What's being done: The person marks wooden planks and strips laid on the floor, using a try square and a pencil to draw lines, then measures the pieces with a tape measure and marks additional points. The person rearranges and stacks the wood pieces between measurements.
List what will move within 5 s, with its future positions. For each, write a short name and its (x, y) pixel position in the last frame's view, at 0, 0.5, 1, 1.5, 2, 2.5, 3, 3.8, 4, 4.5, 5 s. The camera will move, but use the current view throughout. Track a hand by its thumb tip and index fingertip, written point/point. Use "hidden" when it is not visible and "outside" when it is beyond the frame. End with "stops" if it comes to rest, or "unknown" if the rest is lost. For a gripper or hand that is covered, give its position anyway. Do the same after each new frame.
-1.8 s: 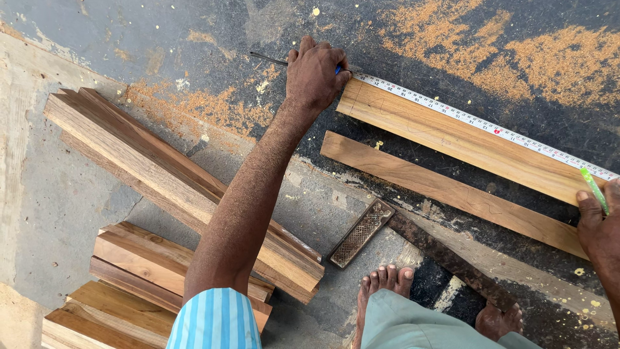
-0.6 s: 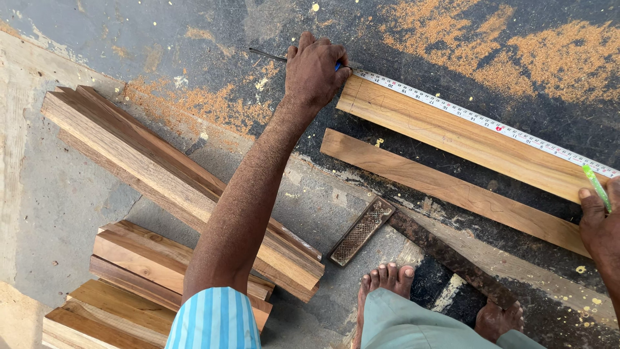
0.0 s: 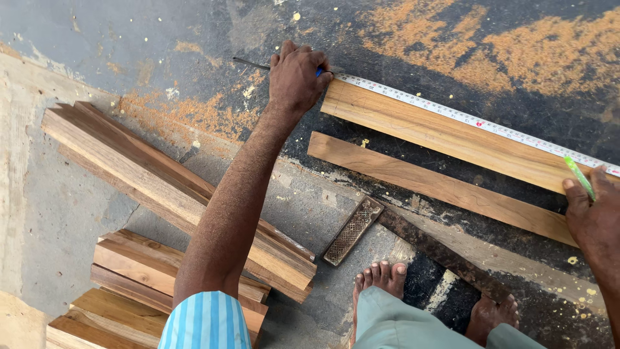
blue tape measure with white tape: (455, 114) (454, 141) (488, 170) (492, 169) (493, 166) (511, 211) (482, 197) stops
green pencil: (579, 177) (536, 176) (601, 262) (605, 200) (609, 200) (612, 231) outside (609, 266) (607, 265) (607, 264) (611, 271)
left hand: (330, 78)/(322, 75) (349, 109)/(342, 103) (388, 139)/(377, 135) (358, 131)/(350, 124) (357, 128)/(352, 121) (389, 173)/(383, 168) stops
right hand: (567, 175)/(602, 163) (528, 189)/(564, 172) (592, 260)/(589, 253) (592, 204)/(591, 197) (588, 205)/(586, 197) (584, 242)/(583, 235) (600, 256)/(589, 255) (587, 249)/(583, 238) (583, 250)/(580, 238) (584, 250)/(579, 239) (591, 254)/(582, 244)

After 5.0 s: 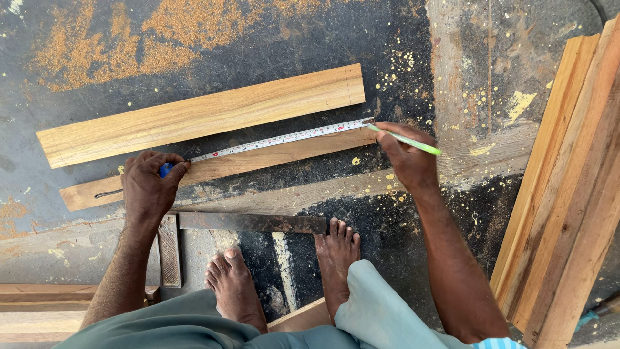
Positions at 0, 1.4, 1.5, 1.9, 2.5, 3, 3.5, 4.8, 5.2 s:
blue tape measure with white tape: (266, 142) (193, 282) stops
green pencil: (406, 140) (367, 227) (364, 220) (391, 229) (388, 171) (392, 179) (407, 192) (359, 188) (397, 142)
rusty metal try square: (220, 221) (344, 151) (343, 143) (352, 159) (352, 159) (353, 159) (354, 158) (341, 144) (337, 150)
wide pale wooden plank: (205, 114) (211, 107) (203, 94) stops
narrow brown wooden strip: (221, 167) (221, 167) (221, 167) (229, 172) (228, 171) (227, 171) (225, 171) (201, 169) (202, 170)
left hand: (188, 166)/(181, 165) (295, 145)/(298, 114) (301, 149)/(298, 115) (315, 178)/(316, 135) (318, 177)/(318, 133) (318, 177)/(320, 134) (319, 177)/(321, 133) (302, 158)/(312, 112) (300, 154)/(309, 116)
right hand: (382, 135)/(379, 129) (348, 224)/(367, 206) (348, 218)/(367, 200) (382, 210)/(383, 193) (372, 163)/(374, 152) (377, 168)/(378, 161) (384, 187)/(382, 176) (339, 191)/(360, 169) (380, 142)/(370, 132)

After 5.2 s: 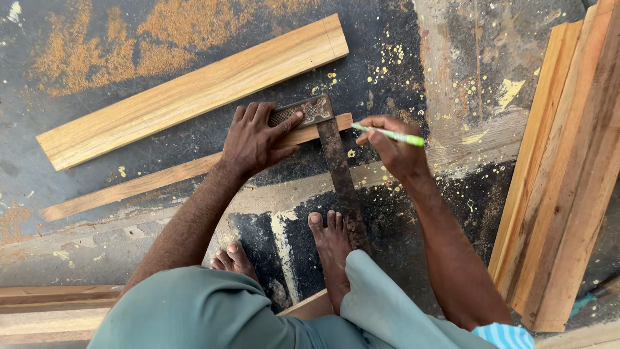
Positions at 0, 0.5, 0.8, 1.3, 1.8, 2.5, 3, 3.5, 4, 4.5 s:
green pencil: (390, 134) (376, 118) (375, 118) (368, 105) (356, 123) (368, 119) (365, 118) (359, 118) (365, 157) (391, 161)
rusty metal try square: (332, 143) (331, 143) (332, 141) (332, 144) (287, 140) (312, 120) (313, 116) (319, 114) (320, 111) (330, 179)
left hand: (296, 150)/(303, 111) (294, 152)/(301, 115) (293, 151)/(301, 114) (293, 151)/(301, 115) (249, 138)/(228, 111) (294, 182)/(314, 154) (289, 184)/(321, 146) (292, 184)/(327, 145) (295, 183)/(327, 145) (268, 235)/(278, 184)
right hand: (373, 134)/(364, 125) (356, 128)/(352, 124) (355, 127)/(352, 125) (352, 116)/(348, 114) (344, 138)/(343, 108) (355, 132)/(350, 129) (348, 133)/(346, 128) (343, 132)/(344, 130) (351, 152)/(348, 144) (354, 177)/(374, 141)

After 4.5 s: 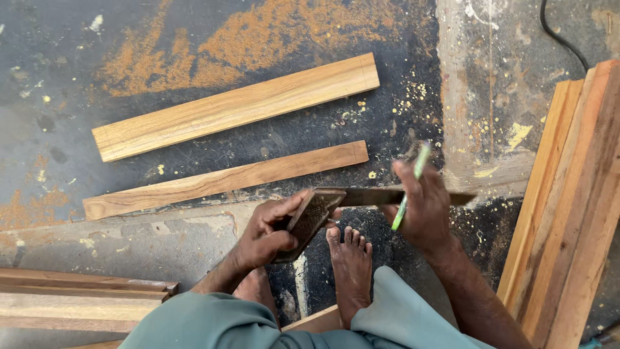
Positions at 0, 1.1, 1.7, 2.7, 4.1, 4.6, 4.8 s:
blue tape measure with white tape: hidden (285, 200) (246, 99) (235, 86) (249, 110) (247, 105) (259, 96)
green pencil: (411, 186) (292, 182) (368, 63) (362, 40) (387, 57) (405, 46) (405, 42)
rusty metal try square: (354, 197) (354, 184) stops
left hand: (296, 241)/(312, 195) (263, 176)/(263, 175) (183, 105)/(191, 108) (172, 99)/(177, 110) (147, 136)/(146, 144) (148, 133)/(147, 140) (152, 119)/(154, 125)
right hand: (374, 198)/(397, 167) (263, 191)/(257, 171) (343, 83)/(353, 77) (334, 63)/(348, 54) (370, 78)/(376, 72) (379, 69)/(390, 63) (378, 64)/(384, 57)

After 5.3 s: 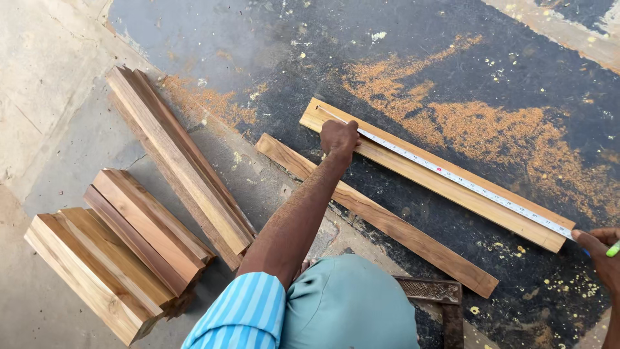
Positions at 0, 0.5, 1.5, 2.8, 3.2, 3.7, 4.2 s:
blue tape measure with white tape: (450, 175) (423, 179) (411, 178) stops
green pencil: (612, 249) (611, 251) (590, 244) (581, 241) stops
left hand: (357, 121)/(354, 129) (343, 133)/(339, 138) (326, 133)/(319, 136) stops
right hand: (558, 209)/(577, 222) (564, 245)/(580, 248) (552, 244)/(566, 243) (549, 240)/(553, 236) stops

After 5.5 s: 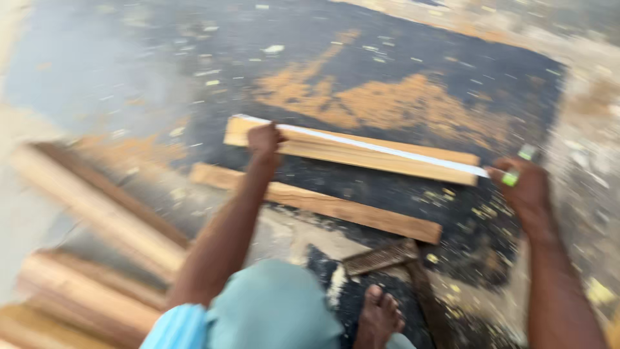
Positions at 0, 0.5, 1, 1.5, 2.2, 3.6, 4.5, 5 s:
blue tape measure with white tape: (373, 147) (376, 138) (375, 140) (372, 145) (371, 147) (345, 155) stops
green pencil: (517, 167) (511, 146) (512, 147) (509, 153) (506, 156) (496, 166) stops
left hand: (278, 112)/(285, 124) (280, 118)/(283, 130) (281, 118)/(283, 130) (279, 121)/(280, 129) (276, 123)/(276, 129) (257, 138)/(256, 144) stops
right hand: (486, 168)/(491, 161) (471, 145)/(487, 146) (471, 146)/(485, 149) (474, 158)/(490, 159) (470, 160)/(486, 161) (470, 175)/(478, 171) stops

